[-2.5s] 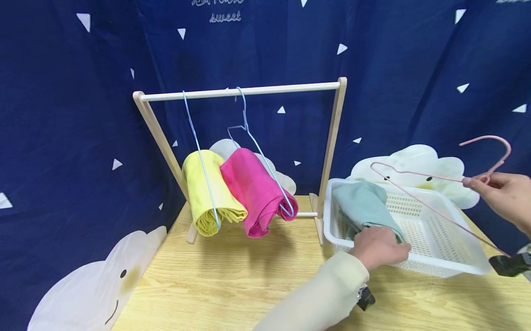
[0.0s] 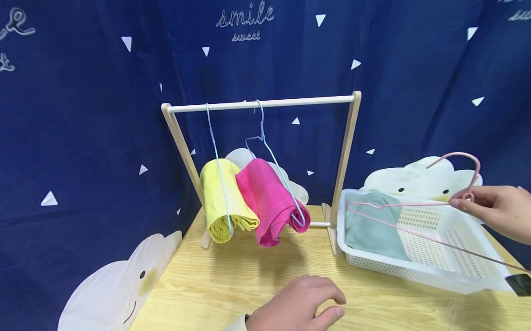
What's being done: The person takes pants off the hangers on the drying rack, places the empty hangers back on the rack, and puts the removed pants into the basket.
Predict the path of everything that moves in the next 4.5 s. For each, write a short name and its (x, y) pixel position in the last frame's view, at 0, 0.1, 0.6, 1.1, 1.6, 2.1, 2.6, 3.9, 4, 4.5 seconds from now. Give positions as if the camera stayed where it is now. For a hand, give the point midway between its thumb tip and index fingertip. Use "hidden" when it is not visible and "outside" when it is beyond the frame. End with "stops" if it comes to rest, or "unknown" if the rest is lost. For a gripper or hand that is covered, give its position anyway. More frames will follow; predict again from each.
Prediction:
pink wire hanger: (446, 217) (446, 217) (440, 216) (429, 211) (413, 202) (405, 198) (405, 199) (386, 191) (384, 187) (362, 172)
left hand: (344, 305) (332, 308) (260, 277) (205, 224) (201, 206) (191, 170) (184, 152) (188, 156) stops
right hand: (454, 202) (455, 202) (442, 200) (433, 199) (414, 189) (404, 183) (400, 185) (386, 179) (383, 175) (363, 157)

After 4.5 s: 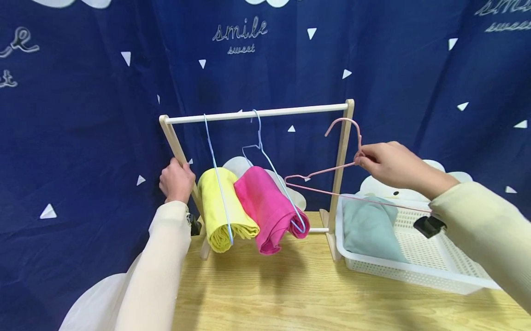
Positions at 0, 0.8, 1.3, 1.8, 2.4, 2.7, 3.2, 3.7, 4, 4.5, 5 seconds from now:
pink wire hanger: (358, 176) (346, 155) (343, 152) (341, 159) stops
right hand: (357, 162) (345, 140) (343, 136) (343, 147) (345, 155) (347, 154) (353, 147) (349, 141) (344, 141) (326, 147) (330, 151)

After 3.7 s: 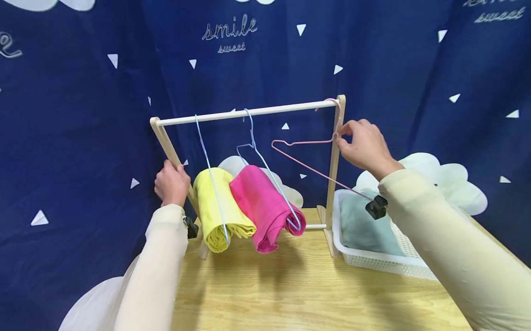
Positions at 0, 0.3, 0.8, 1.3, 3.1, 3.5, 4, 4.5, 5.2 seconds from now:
left hand: (179, 166) (179, 166) (179, 166) (179, 167) outside (340, 291) (316, 262) (289, 177) (255, 152)
right hand: (341, 137) (336, 137) (318, 144) (323, 148) (353, 125) (340, 126) (332, 133) stops

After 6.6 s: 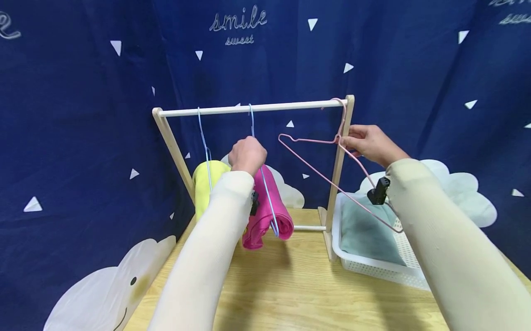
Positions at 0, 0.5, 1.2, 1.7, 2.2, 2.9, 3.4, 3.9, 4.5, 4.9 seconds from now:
light blue wire hanger: (259, 157) (259, 157) (261, 156) (261, 156) (263, 154) (263, 151) (265, 150) (265, 156) (255, 162) (251, 167)
folded magenta pants: (268, 209) (271, 209) (272, 209) (271, 210) (271, 209) (271, 206) (272, 205) (270, 210) (260, 219) (254, 225)
left hand: (259, 154) (261, 154) (264, 150) (266, 151) (265, 149) (266, 144) (267, 143) (269, 149) (259, 156) (255, 163)

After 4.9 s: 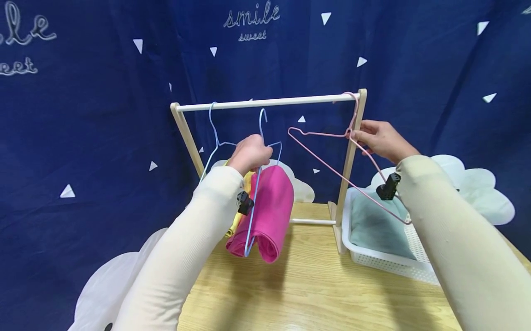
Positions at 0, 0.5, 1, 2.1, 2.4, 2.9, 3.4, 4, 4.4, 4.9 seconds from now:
light blue wire hanger: (263, 161) (268, 168) (270, 175) (274, 176) (276, 178) (278, 180) (283, 178) (286, 178) stops
folded magenta pants: (266, 214) (269, 222) (271, 225) (270, 227) (272, 228) (270, 233) (275, 231) (279, 234) (288, 225) (286, 228)
left hand: (267, 157) (268, 164) (274, 172) (281, 171) (281, 171) (280, 172) (284, 172) (287, 173) (292, 169) (293, 172)
right hand: (350, 133) (350, 132) (350, 132) (350, 132) (353, 132) (369, 124) (377, 143) (372, 172) (371, 185) (378, 194)

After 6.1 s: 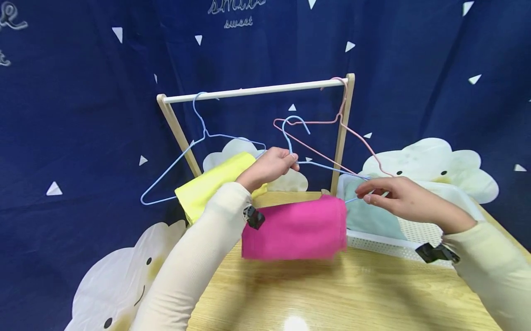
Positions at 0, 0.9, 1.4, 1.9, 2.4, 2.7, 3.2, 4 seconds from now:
folded magenta pants: (295, 229) (281, 235) (280, 237) (287, 235) (289, 233) (289, 234) (291, 231) (301, 228)
right hand: (363, 198) (360, 213) (347, 228) (337, 227) (335, 220) (329, 223) (329, 216) (333, 206)

